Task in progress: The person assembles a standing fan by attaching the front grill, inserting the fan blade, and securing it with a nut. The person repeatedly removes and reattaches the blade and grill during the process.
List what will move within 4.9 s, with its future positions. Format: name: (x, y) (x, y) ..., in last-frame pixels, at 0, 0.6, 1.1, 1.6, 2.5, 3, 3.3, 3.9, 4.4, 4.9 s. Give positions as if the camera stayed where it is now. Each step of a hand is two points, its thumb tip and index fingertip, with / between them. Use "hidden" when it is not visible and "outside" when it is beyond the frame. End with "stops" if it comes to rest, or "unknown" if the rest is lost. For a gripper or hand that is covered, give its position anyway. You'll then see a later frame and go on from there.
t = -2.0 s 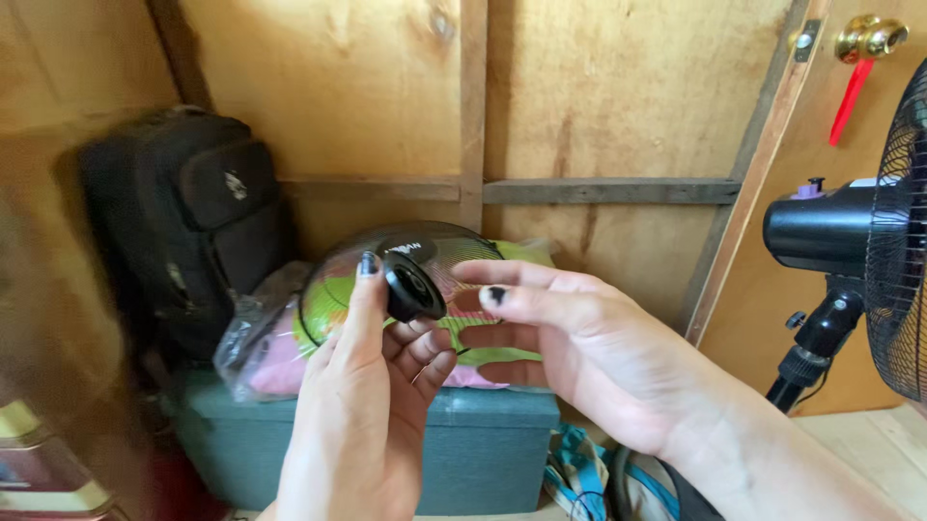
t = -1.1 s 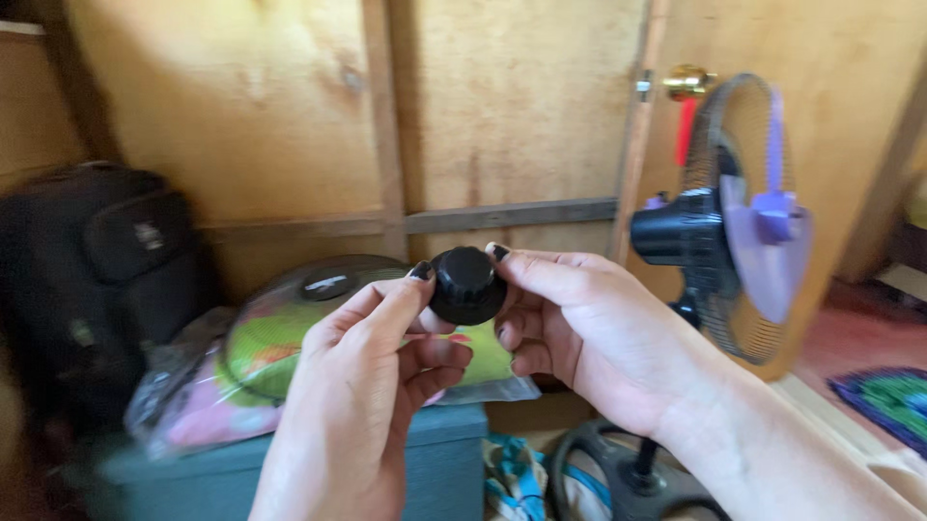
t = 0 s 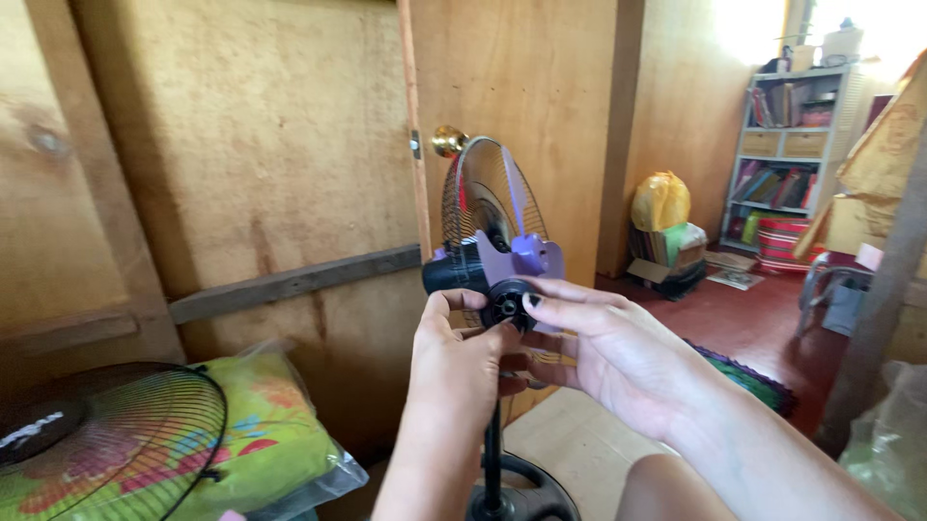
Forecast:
black blade nut: (508, 305) (529, 284) (562, 241) (551, 247) stops
left hand: (514, 313)/(487, 302) (495, 278)/(495, 267) (476, 265)/(449, 201) (470, 267)/(444, 203) (463, 275)/(442, 207) (465, 275)/(445, 207) (467, 272)/(444, 208) (469, 275)/(446, 209) (461, 275)/(435, 209) (463, 278)/(439, 213)
right hand: (537, 301)/(507, 287) (559, 290)/(534, 269) (572, 245)/(565, 231) (561, 250)/(551, 236) (562, 239)/(565, 262) (564, 239)/(565, 259) (564, 255)/(557, 235) (560, 239)/(561, 253) (553, 244)/(552, 254) (557, 247)/(554, 236)

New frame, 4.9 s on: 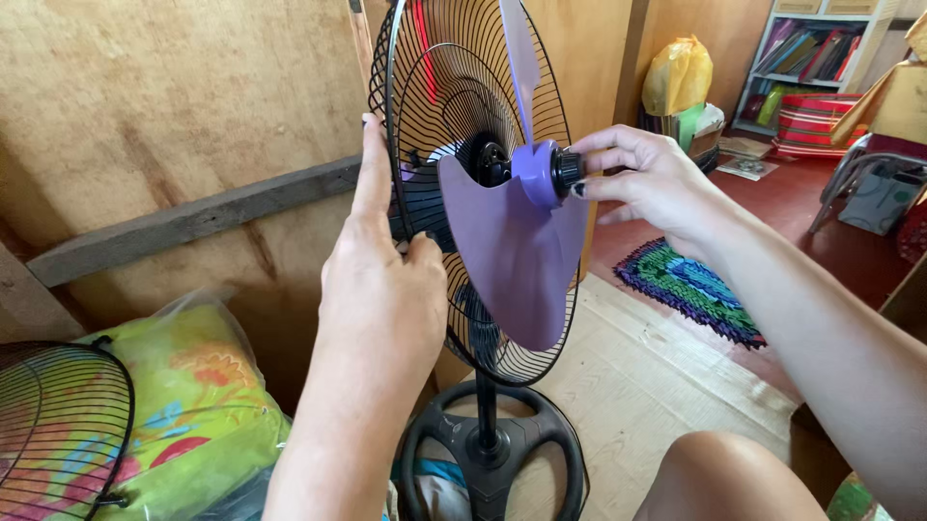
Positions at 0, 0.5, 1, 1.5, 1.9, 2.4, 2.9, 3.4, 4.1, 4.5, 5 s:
black blade nut: (566, 172) (562, 172) (558, 177) (552, 182) (556, 182) (564, 186) (584, 168) stops
black wire front grill: (36, 434) (36, 434) (36, 434) (36, 434) (36, 434) (36, 434) (36, 434) (36, 434) outside outside outside
purple fan blade: (535, 177) (535, 177) (535, 177) (529, 187) (526, 186) (533, 187) (554, 175) stops
black standing fan: (432, 203) (425, 201) (429, 203) (439, 209) (431, 212) (465, 201) stops
left hand: (419, 253)/(360, 121) (419, 246)/(353, 113) (413, 258)/(349, 117) (412, 261)/(343, 128) (470, 229)/(340, 111) (445, 235)/(344, 130) (181, 333)/(41, 296) outside outside unknown
right hand: (581, 175)/(573, 154) (578, 169)/(569, 160) (573, 170)/(572, 179) (569, 179)/(566, 186) (569, 191)/(564, 168) (578, 197)/(576, 176) (471, 72)/(459, 51) (67, 410)/(67, 414) (143, 386)/(128, 376) (106, 238)/(49, 219) outside

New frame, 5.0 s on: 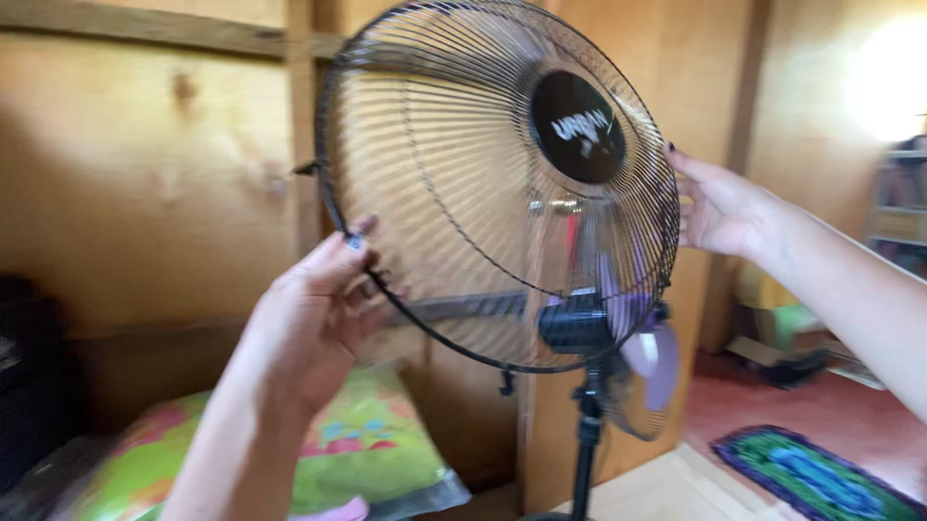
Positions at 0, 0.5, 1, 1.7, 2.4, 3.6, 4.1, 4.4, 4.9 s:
black wire front grill: (507, 181) (685, 268) (689, 293) (654, 303) (648, 312) (681, 317) (695, 321) (692, 309) (678, 303)
left hand: (357, 248)/(372, 227) (620, 313)/(632, 304) (655, 337)/(659, 328) (627, 326)/(622, 328) (611, 342)/(604, 351) (641, 322)/(644, 327) (633, 317)/(636, 325) (630, 310)/(632, 319) (608, 292)/(616, 300)
right hand: (665, 151)/(645, 180) (804, 252)/(782, 268) (750, 267)/(724, 290) (691, 293)/(664, 309) (707, 301)/(691, 324) (770, 267)/(739, 292) (775, 257)/(740, 281) (772, 272)/(743, 293) (783, 284)/(759, 298)

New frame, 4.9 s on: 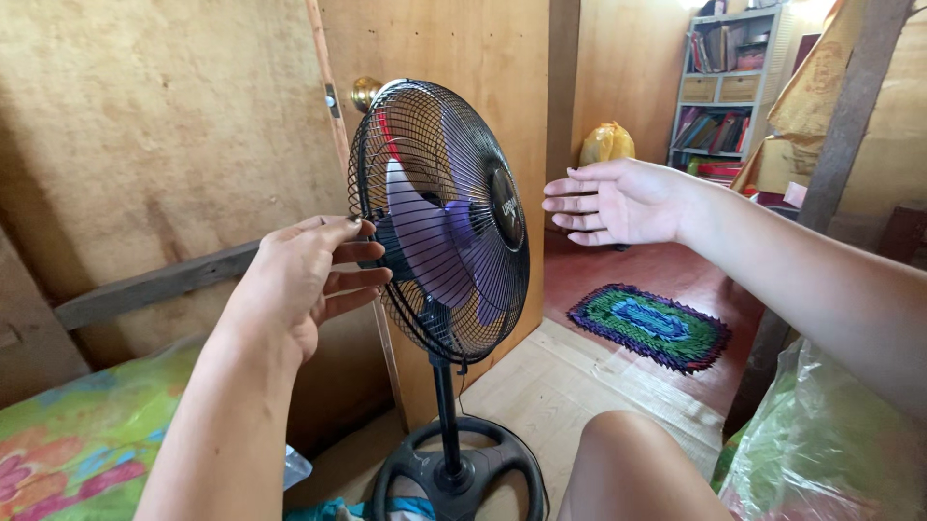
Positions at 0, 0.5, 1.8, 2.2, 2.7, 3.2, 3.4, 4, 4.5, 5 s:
black wire front grill: (450, 220) (441, 216) (469, 186) (374, 153) outside (12, 446) (10, 471) (22, 473) (23, 477) outside
left hand: (352, 223)/(369, 231) (336, 260)/(349, 259) (395, 234)/(397, 240) (158, 175)/(166, 152) outside outside outside outside outside outside
right hand: (572, 173)/(552, 192) (562, 192)/(551, 198) (540, 186)/(528, 187) (548, 125)/(522, 140) (309, 178)/(290, 202) (237, 326)/(228, 336) (177, 378)/(180, 374) (173, 402)/(167, 413) (111, 455)/(119, 451) (158, 358)/(169, 340)

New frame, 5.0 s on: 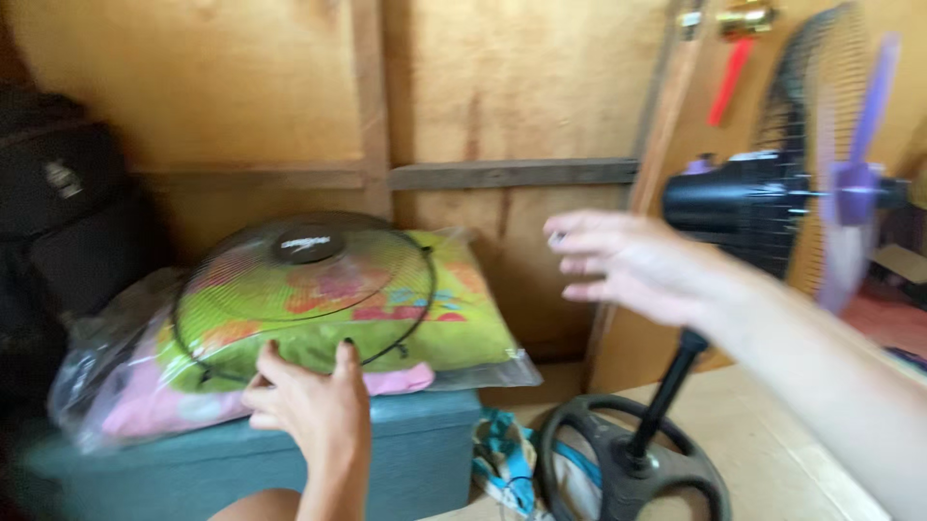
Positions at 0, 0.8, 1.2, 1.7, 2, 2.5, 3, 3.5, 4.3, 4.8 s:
black blade nut: (892, 192) (892, 192) (883, 201) (880, 202) (885, 204) (881, 201) stops
purple fan blade: (853, 192) (853, 192) outside outside (926, 192) (906, 192) (895, 196) (887, 195) (865, 197) (852, 199)
left hand: (347, 345)/(261, 341) (820, 169)/(734, 83) (835, 187)/(826, 115) (841, 174)/(802, 185) (839, 173)/(802, 179) (829, 181)/(793, 189) (849, 182)/(805, 169) (832, 179)/(807, 172) (834, 186)/(806, 180) (832, 189)/(803, 180)
right hand: (562, 243)/(544, 230) outside (898, 196)/(882, 206) (885, 197)/(887, 202) (892, 195)/(883, 215) (896, 185)/(878, 222) (907, 207)/(887, 207) (906, 190)/(880, 216) (905, 205)/(889, 194) (891, 204)/(877, 214)

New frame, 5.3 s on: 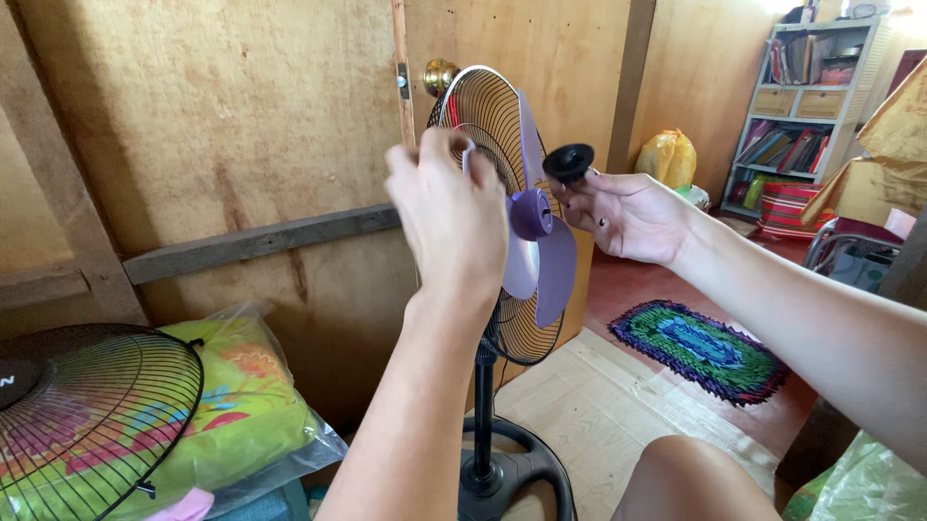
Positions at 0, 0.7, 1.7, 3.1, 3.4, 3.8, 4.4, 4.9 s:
black blade nut: (568, 162) (477, 208) (396, 256) (34, 395) outside outside hidden hidden
left hand: (476, 155)/(461, 145) (434, 203)/(449, 195) (351, 280)/(365, 263) outside/(5, 416) outside outside (387, 206)/(401, 225) (434, 209)/(456, 224)
right hand: (591, 174)/(554, 179) (504, 230)/(460, 173) (446, 255)/(422, 242) (115, 406)/(104, 408) (118, 417)/(105, 421) (202, 411)/(196, 416) (588, 181)/(583, 179) (507, 203)/(511, 210)

